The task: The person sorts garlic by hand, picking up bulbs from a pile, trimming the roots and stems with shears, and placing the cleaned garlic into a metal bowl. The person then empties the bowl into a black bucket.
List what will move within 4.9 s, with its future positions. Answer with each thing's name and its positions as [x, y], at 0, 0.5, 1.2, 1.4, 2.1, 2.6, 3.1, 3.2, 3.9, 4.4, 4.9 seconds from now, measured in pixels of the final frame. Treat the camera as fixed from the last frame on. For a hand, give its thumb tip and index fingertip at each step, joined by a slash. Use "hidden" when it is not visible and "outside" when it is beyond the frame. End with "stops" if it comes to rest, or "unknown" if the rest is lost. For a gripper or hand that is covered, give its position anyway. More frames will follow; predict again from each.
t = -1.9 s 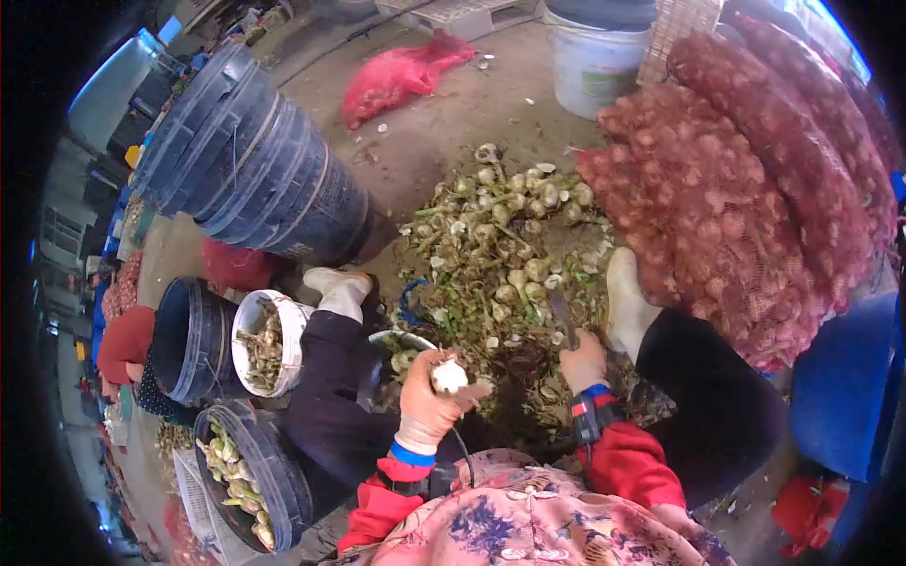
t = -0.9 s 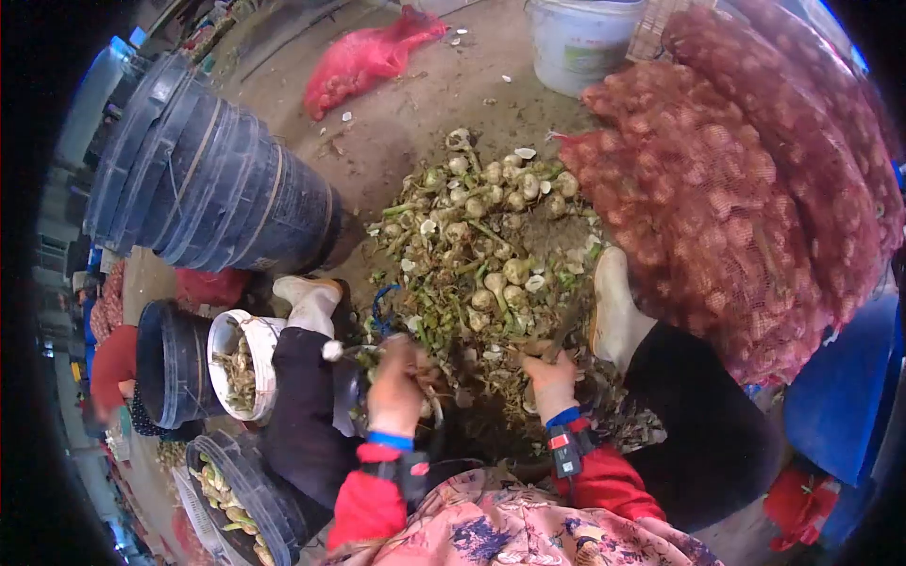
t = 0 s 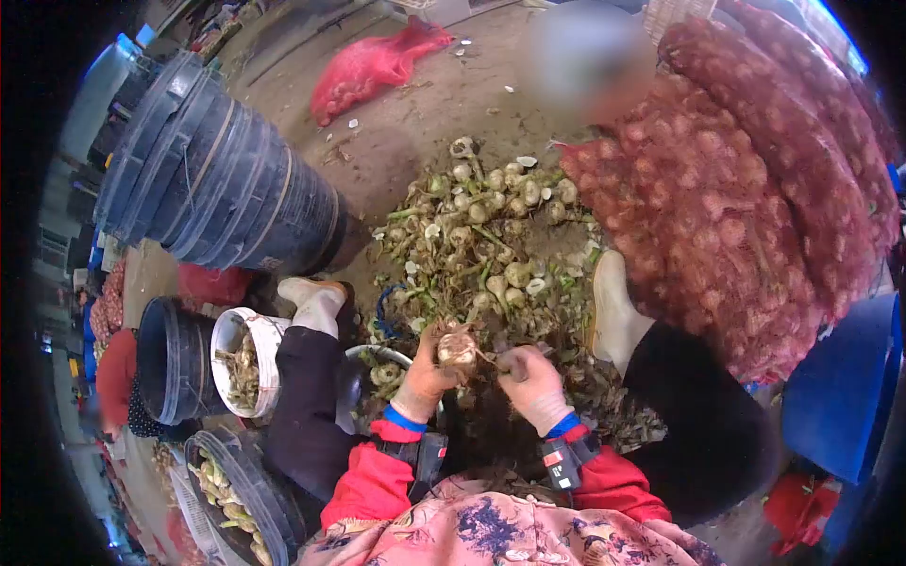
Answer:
wide-bladed knife: [507, 365] [454, 416] [470, 403] [514, 384] [539, 331] [551, 322] [563, 325] [558, 325] [445, 423] [520, 368] [516, 388]
garlic bulb with long green stem: [456, 348] [459, 403] [407, 386] [396, 391] hidden hidden hidden hidden hidden hidden hidden
garlic bulb: [483, 300] [483, 300] [483, 300] [483, 300] [483, 300] [483, 300] [495, 322] [490, 347] [451, 401] [397, 391] [395, 401]
left hand: [471, 367]/[456, 328] [482, 444]/[459, 384] [402, 405]/[412, 366] [388, 412]/[405, 369] [405, 295]/[395, 285] [429, 327]/[426, 299] [489, 325]/[489, 304] [497, 356]/[495, 329] [480, 429]/[454, 378] [418, 408]/[392, 372] [401, 428]/[398, 373]
right hand: [504, 375]/[506, 360] [494, 418]/[490, 406] [477, 403]/[478, 389] [510, 393]/[511, 381] [507, 366]/[511, 358] [513, 355]/[516, 347] [515, 345]/[520, 329] [510, 345]/[514, 325] [488, 425]/[485, 413] [515, 382]/[520, 369] [507, 397]/[504, 382]

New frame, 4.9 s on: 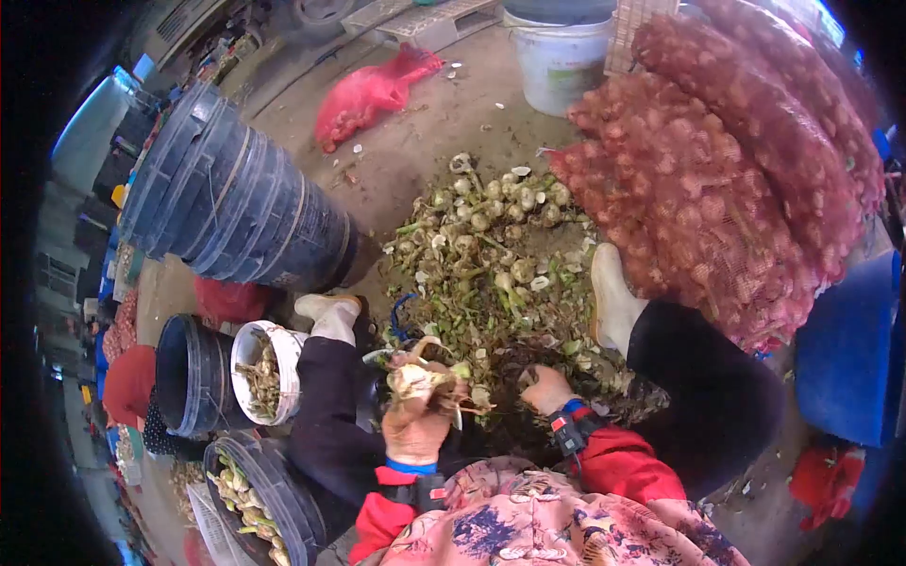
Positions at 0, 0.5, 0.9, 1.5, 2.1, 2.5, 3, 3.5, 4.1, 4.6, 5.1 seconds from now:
wide-bladed knife: [525, 378] [564, 318] [564, 312] [459, 397] [488, 377] [524, 377] [565, 325] [535, 323] [454, 414] [549, 328] [478, 383]
garlic bulb with green stem: [504, 280] [504, 280] [499, 286] [462, 371] [403, 370] [399, 389] hidden hidden hidden hidden hidden
garlic bulb: [518, 296] [518, 296] [518, 296] [518, 296] [518, 296] [518, 296] [518, 298] [491, 348] [453, 390] [432, 397] [435, 373]
left hand: [416, 403]/[412, 356] [479, 297]/[475, 295] [505, 299]/[496, 280] [473, 380]/[466, 358] [419, 384]/[404, 358] [417, 398]/[405, 367] [516, 305]/[506, 286] [497, 362]/[497, 323] [458, 396]/[450, 376] [457, 423]/[419, 381] [430, 382]/[427, 355]
right hand: [518, 387]/[514, 373] [530, 345]/[533, 335] [529, 334]/[533, 328] [495, 394]/[492, 387] [494, 387]/[495, 372] [518, 387]/[519, 378] [535, 341]/[541, 330] [504, 338]/[505, 327] [492, 412]/[488, 403] [536, 367]/[538, 357] [492, 388]/[488, 369]

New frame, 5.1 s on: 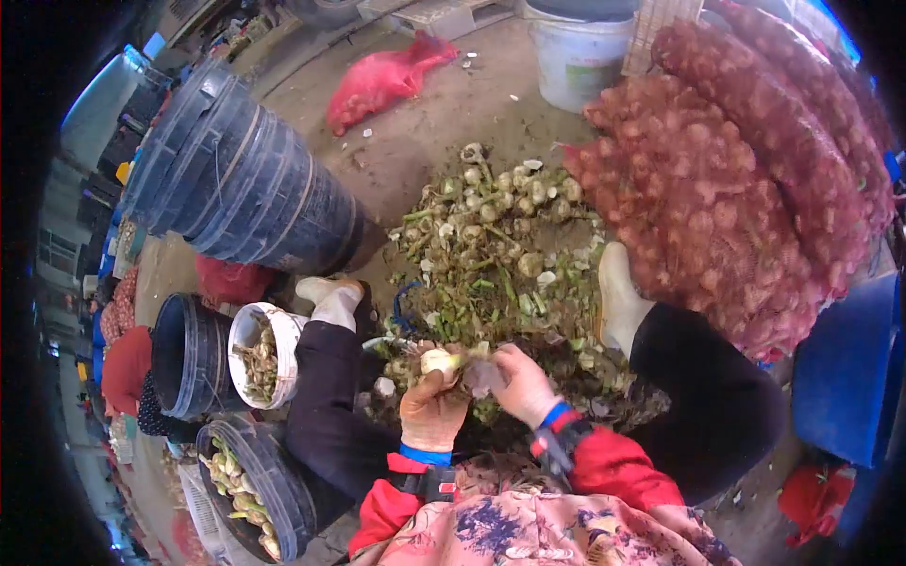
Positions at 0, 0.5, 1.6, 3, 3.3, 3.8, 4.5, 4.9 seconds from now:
wide-bladed knife: [481, 376] [562, 330] [462, 389] [542, 346] [538, 327] [556, 313] [454, 391] [460, 404]
garlic bulb: [531, 263] [531, 263] [447, 369] [406, 373] hidden hidden hidden hidden
garlic bulb: hidden hidden hidden hidden hidden [497, 257] [455, 371] [461, 385]
left hand: [435, 374]/[432, 346] [463, 331]/[439, 296] [465, 398]/[448, 349] [415, 383]/[397, 361] [453, 329]/[440, 298] [490, 275]/[488, 255] [466, 388]/[453, 353] [466, 391]/[462, 369]
right hand: [495, 382]/[492, 363] [538, 349]/[543, 338] [494, 395]/[490, 384] [527, 369]/[529, 359] [519, 361]/[523, 353] [523, 335]/[525, 327] [492, 395]/[491, 388] [496, 402]/[493, 391]

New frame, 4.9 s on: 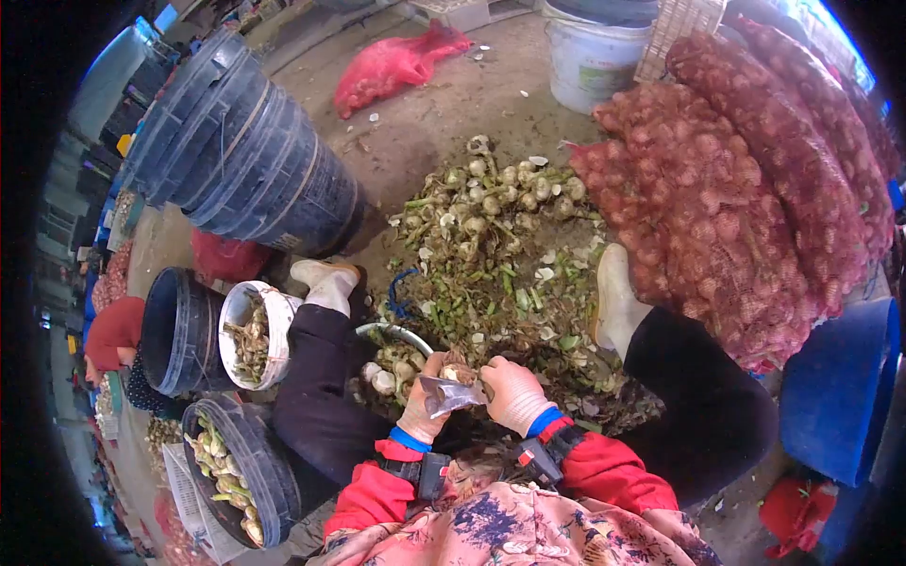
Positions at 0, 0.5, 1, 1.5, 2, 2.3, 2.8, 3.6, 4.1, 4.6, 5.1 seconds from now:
wide-bladed knife: [453, 395] [485, 370] [530, 331] [510, 336] [516, 329] [460, 365] [461, 392] [503, 373] [522, 344] [553, 311] [500, 343]
garlic bulb: [457, 375] [395, 353] [374, 356] hidden hidden hidden hidden hidden hidden hidden hidden
garlic bulb: hidden hidden hidden [476, 224] [479, 307] [460, 345] [459, 370] [415, 358] hidden hidden hidden
garlic bulb: hidden hidden hidden hidden [473, 261] [473, 261] [473, 261] [473, 261] [473, 261] [503, 300] [452, 348]
left hand: [462, 381]/[458, 360] [403, 363]/[403, 338] [390, 364]/[374, 337] [482, 240]/[461, 225] [483, 332]/[474, 289] [467, 382]/[464, 325] [448, 356]/[463, 357] [417, 377]/[416, 329] [445, 294]/[435, 264] [506, 292]/[500, 272] [473, 376]/[448, 325]
right hand: [490, 395]/[488, 384] [483, 386]/[484, 373] [517, 374]/[519, 365] [509, 346]/[512, 339] [511, 340]/[513, 333] [495, 373]/[492, 361] [498, 386]/[494, 377] [503, 389]/[502, 375] [509, 361]/[512, 353] [516, 316]/[522, 302] [501, 362]/[501, 350]

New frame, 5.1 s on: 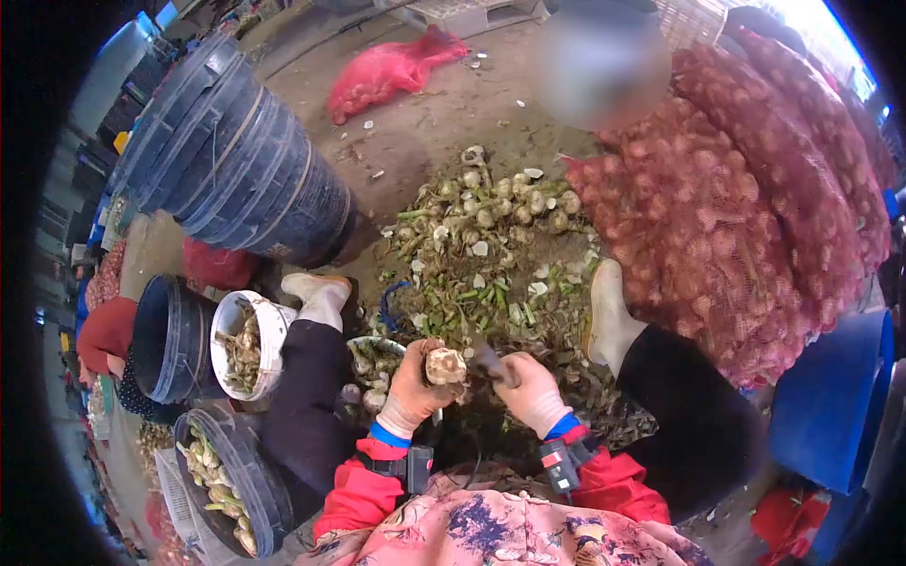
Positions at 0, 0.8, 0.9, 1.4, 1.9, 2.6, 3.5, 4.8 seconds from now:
wide-bladed knife: [493, 362] [463, 403] [463, 400] [465, 383] [536, 342] [547, 330] [452, 393] [523, 339]
garlic bulb: [444, 366] [454, 386] [442, 401] [402, 361] [395, 372] hidden hidden hidden
garlic bulb: hidden hidden hidden hidden hidden [505, 280] [458, 377] [378, 381]
left hand: [465, 396]/[441, 344] [475, 406]/[445, 370] [474, 419]/[431, 372] [398, 377]/[407, 347] [393, 376]/[356, 344] [502, 289]/[500, 272] [477, 404]/[461, 366] [374, 361]/[375, 358]
right hand: [493, 381]/[494, 368] [492, 400]/[490, 388] [523, 383]/[524, 373] [472, 390]/[472, 375] [511, 370]/[516, 362] [514, 353]/[518, 348] [483, 398]/[482, 386] [505, 378]/[507, 368]

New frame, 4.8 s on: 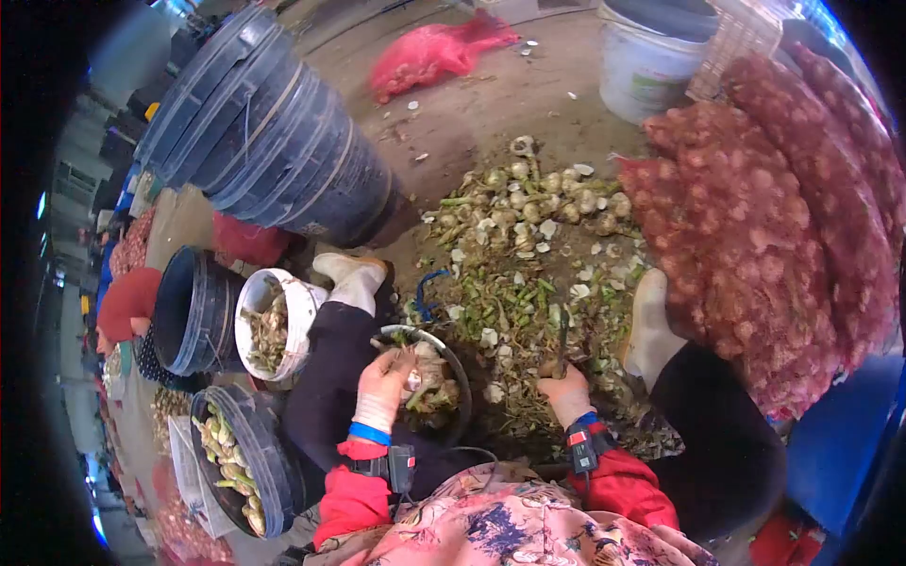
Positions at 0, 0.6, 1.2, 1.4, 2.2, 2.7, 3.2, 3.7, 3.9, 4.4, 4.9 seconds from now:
wide-bladed knife: [562, 344] [466, 383] [542, 323] [572, 335] [579, 349] [581, 349] hidden hidden hidden hidden hidden
garlic bulb with stem: [522, 146] [522, 146] [522, 146] [522, 146] [522, 146] [522, 146] [522, 146] [522, 146] [522, 146] [522, 146] [524, 168]
pile of garlic bulbs: [532, 197] [532, 197] [532, 197] [542, 196] [548, 238] [567, 232] [528, 233] [539, 251] stops
left hand: [408, 357]/[410, 353] [379, 386]/[373, 382] [474, 239]/[458, 219] [513, 185]/[500, 158] [473, 212]/[456, 195] [582, 183]/[581, 164] [562, 281]/[574, 275] [617, 180]/[623, 159] [625, 187]/[631, 178] [565, 191]/[579, 176] [526, 181]/[525, 155]
right hand: [539, 382]/[542, 372] [460, 393]/[469, 383] [514, 349]/[517, 340] [556, 344]/[567, 336] [567, 362]/[578, 354] [558, 354]/[563, 355] [557, 355]/[564, 352] [580, 348]/[582, 350] [567, 363]/[570, 361] [553, 374]/[558, 370] [555, 330]/[559, 336]

